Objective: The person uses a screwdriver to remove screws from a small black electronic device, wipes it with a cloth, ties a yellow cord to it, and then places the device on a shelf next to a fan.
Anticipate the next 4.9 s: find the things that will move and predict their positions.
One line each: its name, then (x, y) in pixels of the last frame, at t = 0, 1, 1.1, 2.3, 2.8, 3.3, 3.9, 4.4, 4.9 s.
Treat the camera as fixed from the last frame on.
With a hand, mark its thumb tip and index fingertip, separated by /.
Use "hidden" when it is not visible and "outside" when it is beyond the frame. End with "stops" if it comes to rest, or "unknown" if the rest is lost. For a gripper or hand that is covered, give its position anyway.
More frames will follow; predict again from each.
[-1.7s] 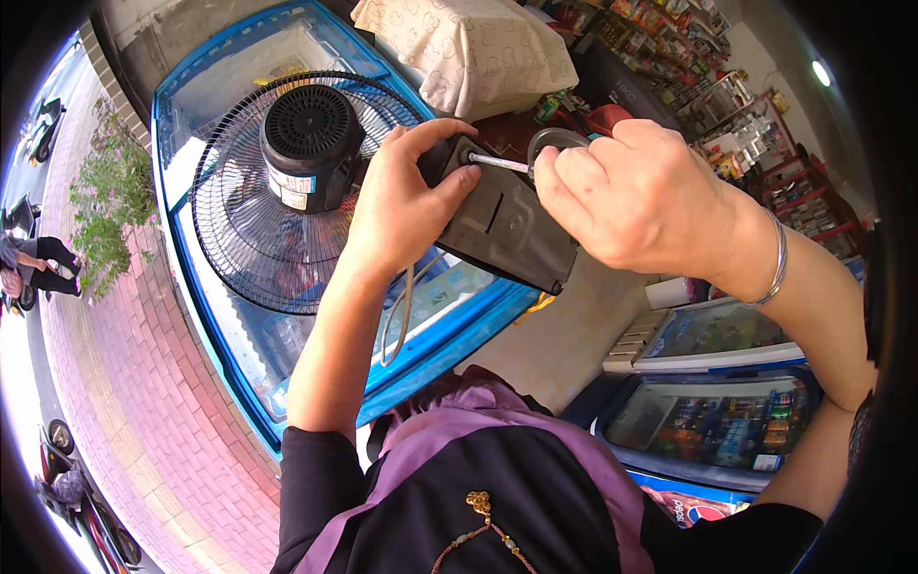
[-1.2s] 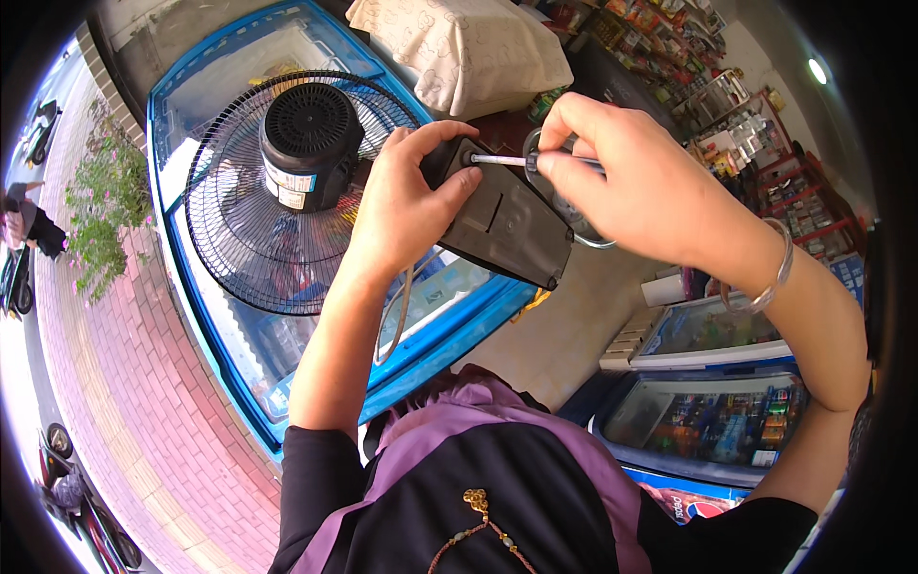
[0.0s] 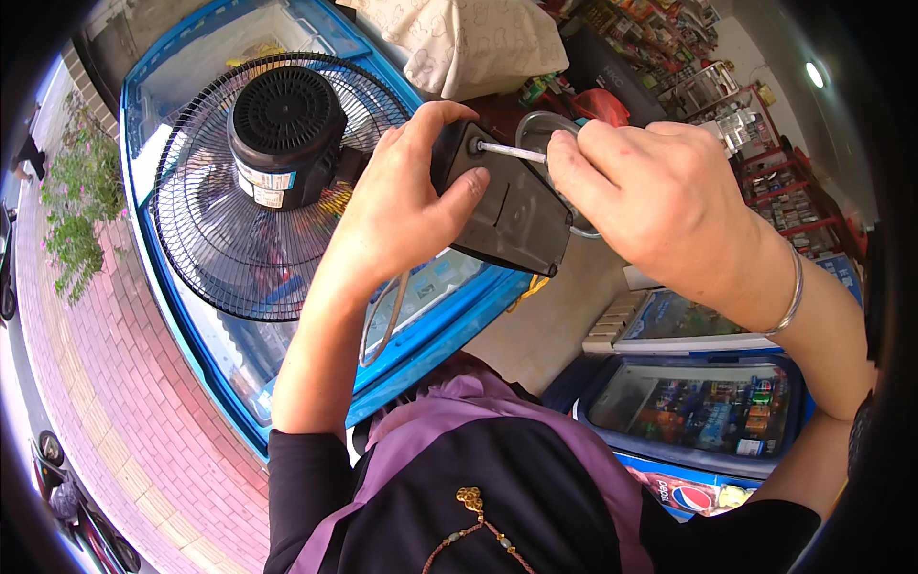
black-handled screwdriver: (542, 158) (544, 159) (548, 163) (549, 152) (537, 145) (547, 157) (520, 147) (534, 146) (522, 157)
left hand: (477, 179)/(463, 124) (472, 183)/(460, 128) (473, 185)/(462, 129) (461, 175)/(445, 119) (463, 176)/(450, 118) (467, 181)/(460, 124) (456, 174)/(441, 122) (457, 167)/(442, 119) (458, 180)/(448, 127)
right hand: (582, 183)/(573, 155) (587, 182)/(568, 154) (582, 184)/(571, 159) (560, 153)/(568, 141) (584, 154)/(567, 131) (563, 150)/(585, 187) (585, 173)/(567, 147) (555, 164)/(565, 157) (570, 180)/(573, 162)

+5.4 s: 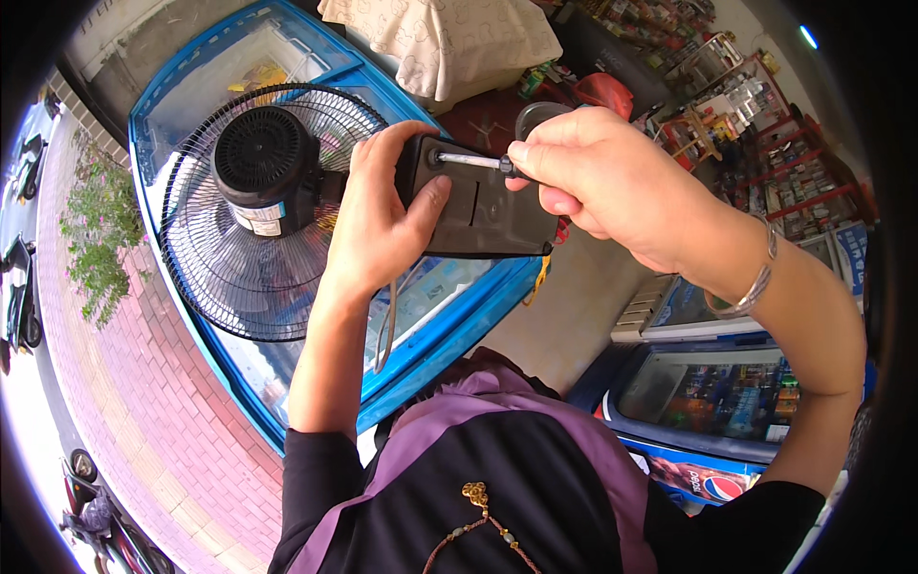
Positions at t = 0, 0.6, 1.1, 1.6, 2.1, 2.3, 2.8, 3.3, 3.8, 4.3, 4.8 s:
black electric fan with grey base plate: (323, 198) (317, 196) (322, 202) (351, 193) (345, 199) (336, 203) (314, 217) stops
black-handled screwdriver: (508, 165) (480, 147) (502, 161) (610, 163) (585, 256) (565, 248) (508, 169) hidden hidden hidden hidden
white cloth: hidden hidden hidden hidden (547, 200) (547, 200) (547, 200) (547, 200) (511, 204) (705, 182) (695, 313)
left hand: (443, 186)/(429, 136) (435, 179)/(415, 132) (443, 190)/(430, 138) (412, 167)/(397, 123) (355, 128)/(358, 115) (314, 120)/(303, 98) (176, 231)/(165, 204) (163, 368)/(155, 286) (263, 424)/(189, 320) (415, 387)/(523, 107) (618, 260)/(590, 184)
right hand: (517, 160)/(541, 202) (554, 161)/(530, 138) (508, 153)/(543, 170) (633, 164)/(599, 182) (588, 274)/(584, 265) (572, 259)/(574, 247) (510, 198)/(505, 174) (557, 217)/(551, 211) (507, 209)/(506, 196) (674, 164)/(667, 126) (700, 247)/(670, 238)

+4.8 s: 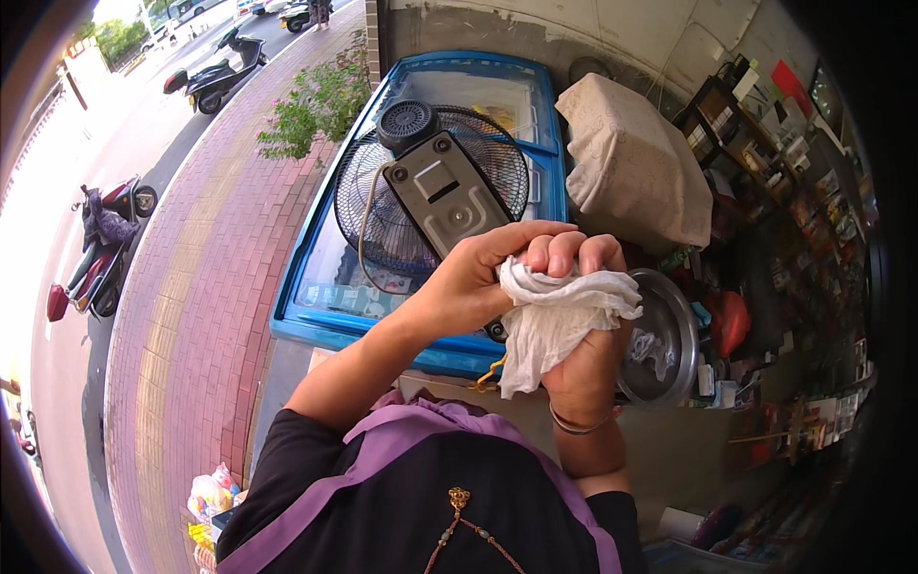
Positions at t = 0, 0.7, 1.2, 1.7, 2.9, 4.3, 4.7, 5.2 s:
black electric fan with grey base plate: (436, 194) (423, 206) (430, 195) (428, 196) (438, 211) (457, 225) (449, 217) (444, 219)
white cloth: (559, 313) (413, 185) (415, 207) (401, 203) (451, 181) (466, 376) (496, 341) (542, 374)
left hand: (557, 297)/(569, 231) (479, 240)/(423, 182) (475, 262)/(451, 199) (487, 276)/(456, 205) (470, 269)/(419, 191) (451, 219)/(443, 187) (441, 211)/(439, 186) (433, 204)/(437, 185)
right hand: (601, 273)/(589, 270) (435, 181)/(419, 162) (456, 257)/(429, 245) (425, 213)/(402, 196) (479, 184)/(464, 177) (501, 389)/(493, 383) (510, 356)/(510, 344) (558, 380)/(557, 372)

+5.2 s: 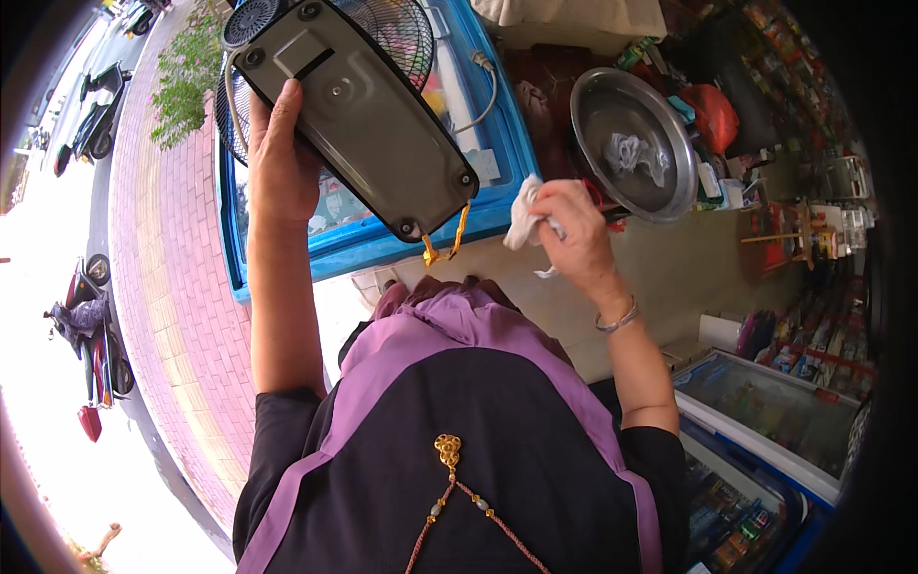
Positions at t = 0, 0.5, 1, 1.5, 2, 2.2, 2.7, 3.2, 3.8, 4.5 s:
black electric fan with grey base plate: (341, 95) (314, 101) (315, 104) (331, 97) (323, 91) (337, 90) stops
white cloth: (525, 215) (548, 138) (549, 172) stops
long yellow cord: (448, 247) (448, 247) (424, 283) (462, 267) (470, 277) (472, 282) (467, 276) (483, 267) (431, 188) (415, 166)
clear plastic bag: hidden hidden hidden hidden hidden hidden hidden outside (503, 551) (494, 520)
short yellow cord: hidden hidden hidden hidden hidden hidden hidden (537, 563) (516, 533) hidden
left hand: (292, 85)/(293, 64) (242, 108)/(269, 85) (243, 105)/(279, 82) (254, 96)/(287, 69) (268, 140)/(288, 109) (270, 207)/(280, 182) (523, 386)/(574, 370) (547, 319)/(544, 309) (512, 261)/(504, 252) (494, 255)/(490, 243)
right hand: (545, 218)/(540, 210) (567, 157)/(562, 136) (445, 304)/(442, 307) (512, 344)/(492, 352) (534, 352)/(514, 368) (539, 357)/(521, 364) (528, 366)/(521, 357) (565, 393)/(569, 383) (502, 552)/(502, 549) (492, 516)/(488, 517)

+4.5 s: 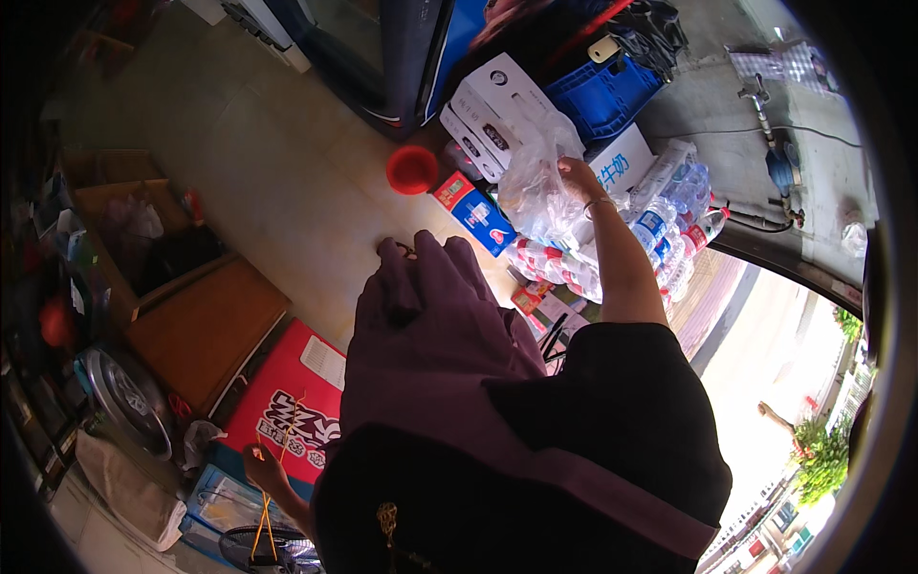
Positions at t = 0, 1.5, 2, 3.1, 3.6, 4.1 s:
long yellow cord: (265, 514) (279, 474) stops
clear plastic bag: (542, 187) (263, 293) (414, 266) (382, 328) hidden hidden
short yellow cord: hidden (240, 325) (398, 227) (223, 529) (251, 550) (289, 560)
left hand: (259, 444)/(256, 447) (254, 333)/(264, 312) (334, 254)/(368, 237) (221, 408)/(221, 384) (246, 472)/(233, 442) (290, 468)/(289, 450)
right hand: (545, 170)/(552, 167) (323, 231)/(310, 232) (467, 196)/(465, 194) (278, 387)/(270, 394) (260, 436)/(246, 441) (288, 483)/(289, 487)

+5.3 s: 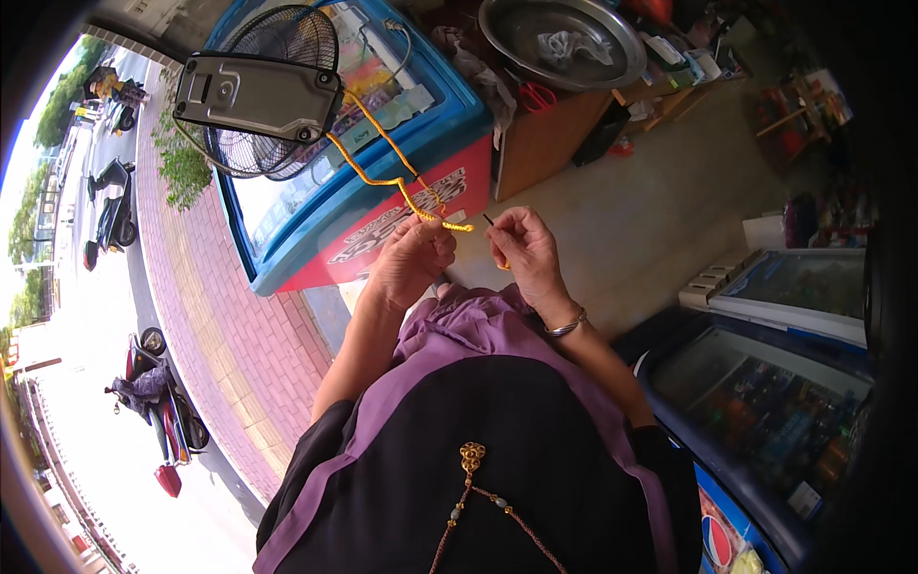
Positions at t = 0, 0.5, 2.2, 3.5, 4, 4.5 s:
long yellow cord: (399, 184) (404, 182) (350, 129) (366, 163) (373, 146) (362, 126)
short yellow cord: (503, 261) (469, 233) (419, 202) (420, 209) (470, 140) (384, 162)
left hand: (429, 222)/(433, 220) (438, 218)/(442, 220) (374, 134)/(391, 137) (375, 148)/(380, 123) (363, 150)/(372, 142) (360, 139)/(365, 128)
right hand: (492, 230)/(494, 229) (469, 209)/(463, 192) (398, 188)/(384, 180) (406, 166)/(401, 141) (451, 89)/(438, 93) (375, 120)/(368, 116)

